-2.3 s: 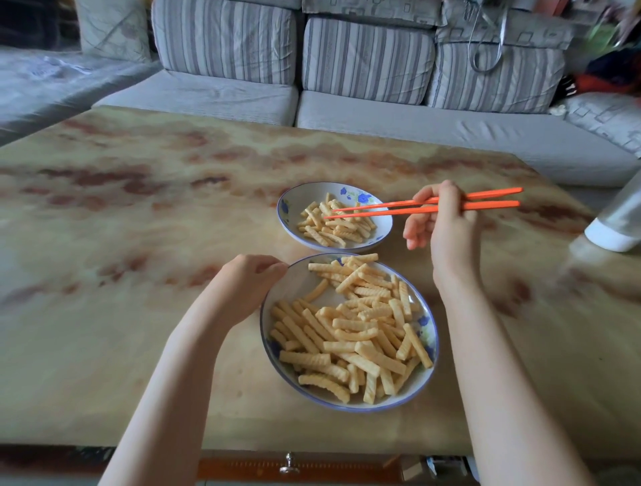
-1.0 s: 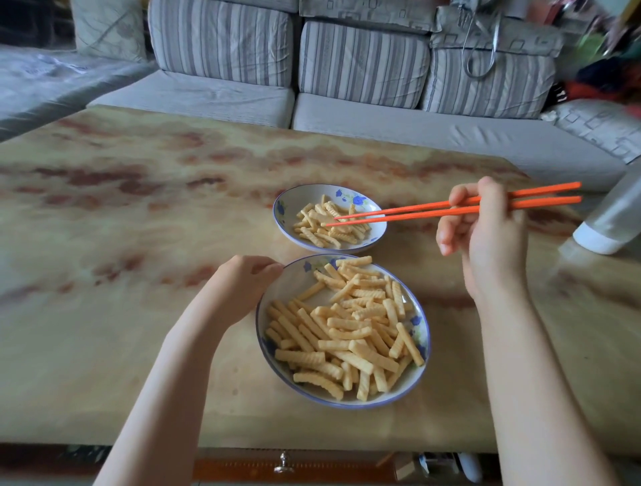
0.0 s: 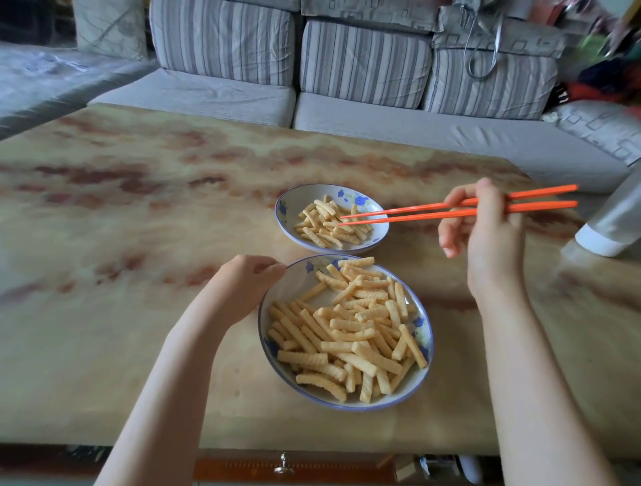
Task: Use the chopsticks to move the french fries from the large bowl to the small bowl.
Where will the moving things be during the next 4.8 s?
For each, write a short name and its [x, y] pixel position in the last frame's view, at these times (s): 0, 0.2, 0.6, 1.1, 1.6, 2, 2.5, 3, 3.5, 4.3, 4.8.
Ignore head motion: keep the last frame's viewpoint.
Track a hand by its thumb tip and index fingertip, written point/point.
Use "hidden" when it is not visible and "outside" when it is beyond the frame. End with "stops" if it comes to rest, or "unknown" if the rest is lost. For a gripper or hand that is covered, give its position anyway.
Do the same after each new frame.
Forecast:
pair of orange chopsticks: [459, 208] [487, 209] [481, 222] [475, 220] [440, 214] [427, 214] [469, 217] [450, 232] [453, 219] [421, 211] [449, 228]
crinkle-cut french fry: [358, 262] [358, 262] [358, 262] [346, 247] [347, 218] hidden hidden hidden hidden hidden hidden
crinkle-cut french fry: hidden hidden hidden hidden [330, 280] [330, 280] [330, 280] [329, 281] [321, 246] [318, 216] hidden
right hand: [479, 184]/[450, 206] [507, 179]/[477, 204] [499, 192]/[472, 219] [495, 190]/[469, 214] [460, 194]/[431, 213] [445, 197]/[417, 214] [488, 187]/[461, 213] [465, 194]/[442, 229] [474, 187]/[448, 215] [440, 188]/[410, 211] [464, 195]/[443, 226]

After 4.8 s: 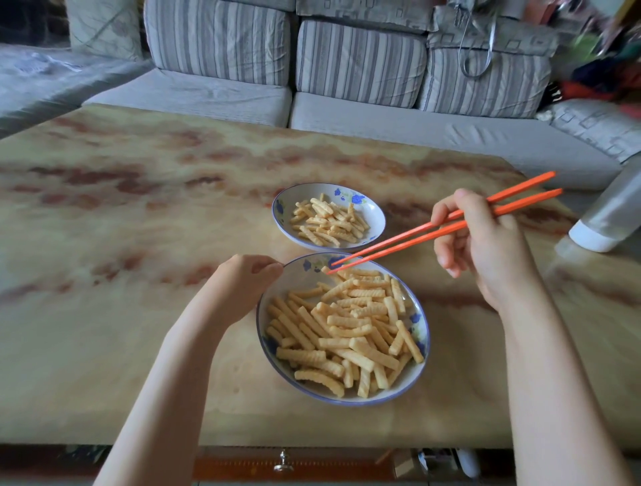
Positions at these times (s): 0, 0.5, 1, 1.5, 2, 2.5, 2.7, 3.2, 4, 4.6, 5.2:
pair of orange chopsticks: [444, 224] [432, 227] [444, 204] [406, 207] [475, 215] [481, 224] [470, 230] [453, 211] [445, 205] [477, 227] [471, 220]
crinkle-cut french fry: [332, 275] [327, 277] [324, 204] [312, 210] hidden hidden hidden hidden hidden hidden hidden
crinkle-cut french fry: hidden hidden hidden hidden [341, 275] [341, 275] [344, 276] [330, 221] hidden hidden hidden
crinkle-cut french fry: hidden hidden hidden hidden hidden hidden hidden hidden hidden [350, 279] [350, 249]
right hand: [458, 192]/[437, 223] [444, 193]/[425, 226] [466, 184]/[438, 202] [427, 187]/[398, 207] [489, 183]/[463, 211] [496, 193]/[475, 220] [481, 200]/[460, 228] [477, 190]/[453, 207] [465, 176]/[437, 201] [496, 191]/[469, 224] [498, 191]/[476, 212]

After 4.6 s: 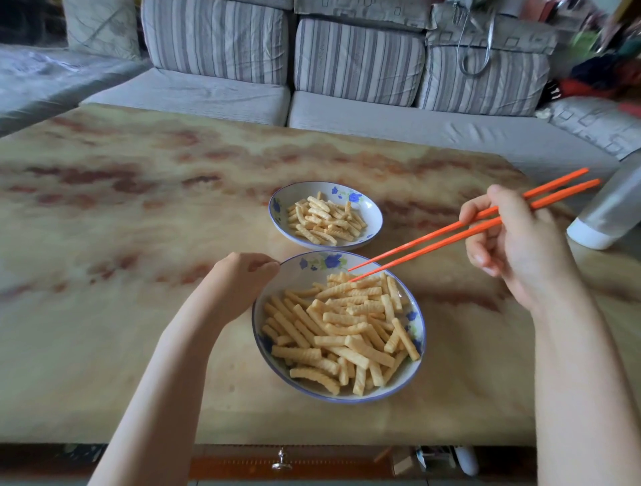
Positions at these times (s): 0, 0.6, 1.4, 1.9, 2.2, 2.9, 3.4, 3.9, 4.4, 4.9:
pair of orange chopsticks: [473, 224] [466, 217] [440, 210] [487, 221] [476, 227] [449, 206] [415, 203] [454, 207] [450, 230] [461, 210]
crinkle-cut french fry: [346, 278] [346, 247] hidden hidden hidden hidden hidden hidden hidden hidden
crinkle-cut french fry: hidden hidden [357, 280] [357, 280] [356, 279] [333, 218] [322, 205] hidden hidden hidden
crinkle-cut french fry: hidden hidden hidden hidden hidden hidden hidden hidden [336, 281] [335, 220]
right hand: [491, 188]/[464, 221] [493, 188]/[471, 209] [462, 183]/[434, 206] [504, 184]/[478, 215] [491, 192]/[467, 223] [472, 185]/[448, 202] [438, 183]/[412, 199] [478, 178]/[451, 203] [466, 194]/[444, 227] [490, 188]/[464, 206]

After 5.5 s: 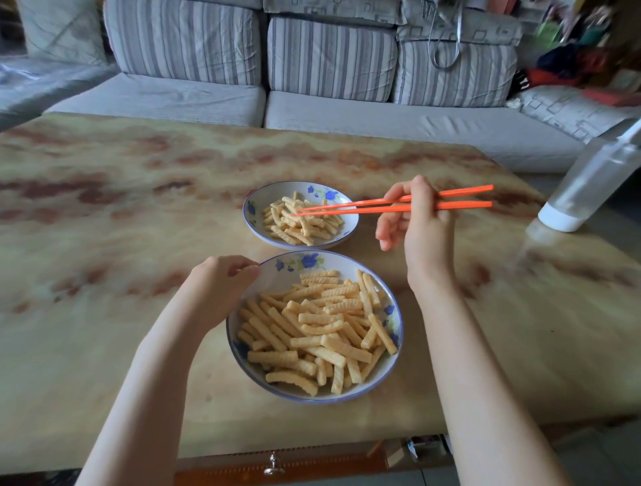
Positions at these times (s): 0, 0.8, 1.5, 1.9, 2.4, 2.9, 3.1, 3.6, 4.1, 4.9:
pair of orange chopsticks: [396, 204] [409, 221] [400, 202] [411, 203] [417, 226] [429, 209] [430, 198] [410, 199] [421, 222] [437, 198]
crinkle-cut french fry: [319, 274] [309, 273] [303, 202] hidden hidden hidden hidden hidden hidden hidden
crinkle-cut french fry: hidden hidden hidden [312, 280] [312, 280] [313, 241] [314, 211] [308, 209] hidden hidden
crinkle-cut french fry: hidden hidden hidden hidden hidden hidden hidden hidden [309, 288] [313, 214]
right hand: [416, 179]/[388, 204] [423, 187]/[402, 220] [423, 182]/[395, 201] [436, 173]/[409, 198] [434, 189]/[414, 221] [453, 180]/[429, 204] [455, 176]/[429, 194] [433, 175]/[404, 198] [437, 182]/[416, 218] [461, 175]/[435, 194]

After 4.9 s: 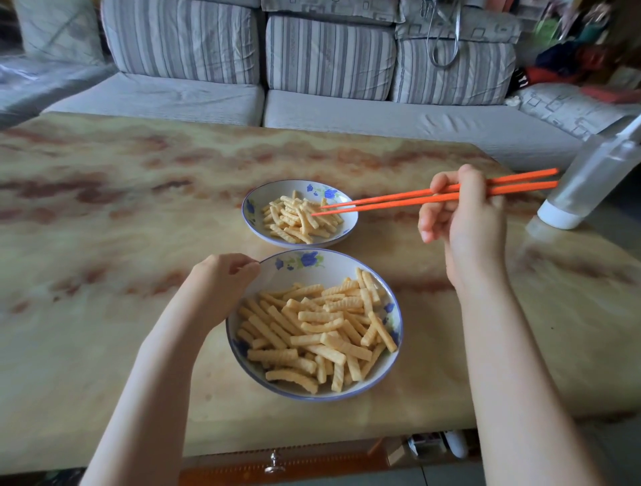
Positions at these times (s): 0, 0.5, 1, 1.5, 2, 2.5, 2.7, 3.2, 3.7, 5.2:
pair of orange chopsticks: [436, 195] [384, 197] [412, 200] [407, 224] [432, 196] [406, 204] [418, 199] [405, 223] [422, 205] [421, 218]
crinkle-cut french fry: [311, 212] [308, 195] hidden hidden hidden hidden hidden hidden hidden hidden
crinkle-cut french fry: hidden [302, 292] [302, 292] [302, 292] [308, 215] [312, 211] hidden hidden hidden hidden
crinkle-cut french fry: hidden hidden hidden hidden [307, 288] [307, 288] [307, 288] [307, 288] [304, 246] hidden
right hand: [460, 172]/[434, 191] [403, 178]/[377, 196] [434, 171]/[412, 194] [420, 184]/[405, 219] [459, 174]/[442, 190] [426, 188]/[401, 202] [439, 180]/[415, 197] [412, 183]/[399, 221] [447, 170]/[424, 198] [430, 181]/[414, 216]

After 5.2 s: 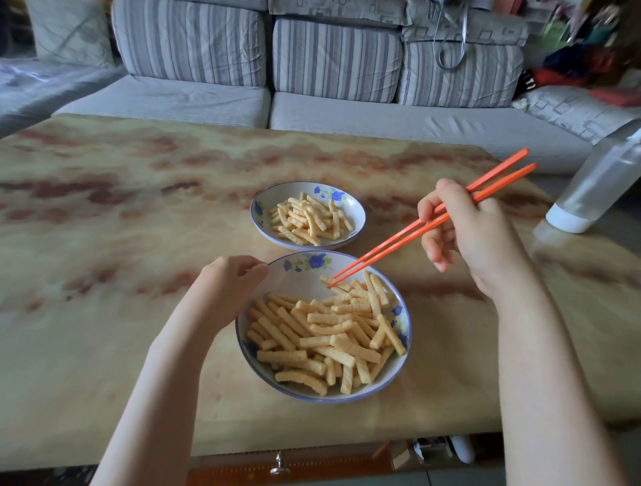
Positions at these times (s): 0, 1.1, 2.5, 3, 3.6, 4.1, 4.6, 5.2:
pair of orange chopsticks: [431, 221] [414, 203] [395, 230] [424, 203] [430, 208] [415, 239] [422, 213] [401, 207]
crinkle-cut french fry: [335, 284] [317, 204] hidden hidden hidden hidden hidden hidden
crinkle-cut french fry: [282, 302] [282, 302] [286, 282] [317, 207] hidden hidden hidden hidden
crinkle-cut french fry: hidden hidden hidden [307, 309] [307, 309] [304, 307] [297, 255] [308, 205]
right hand: [440, 184]/[423, 219] [436, 183]/[407, 202] [411, 189]/[394, 225] [447, 184]/[420, 202] [456, 175]/[435, 203] [442, 191]/[429, 225] [456, 183]/[447, 205] [421, 195]/[397, 208]

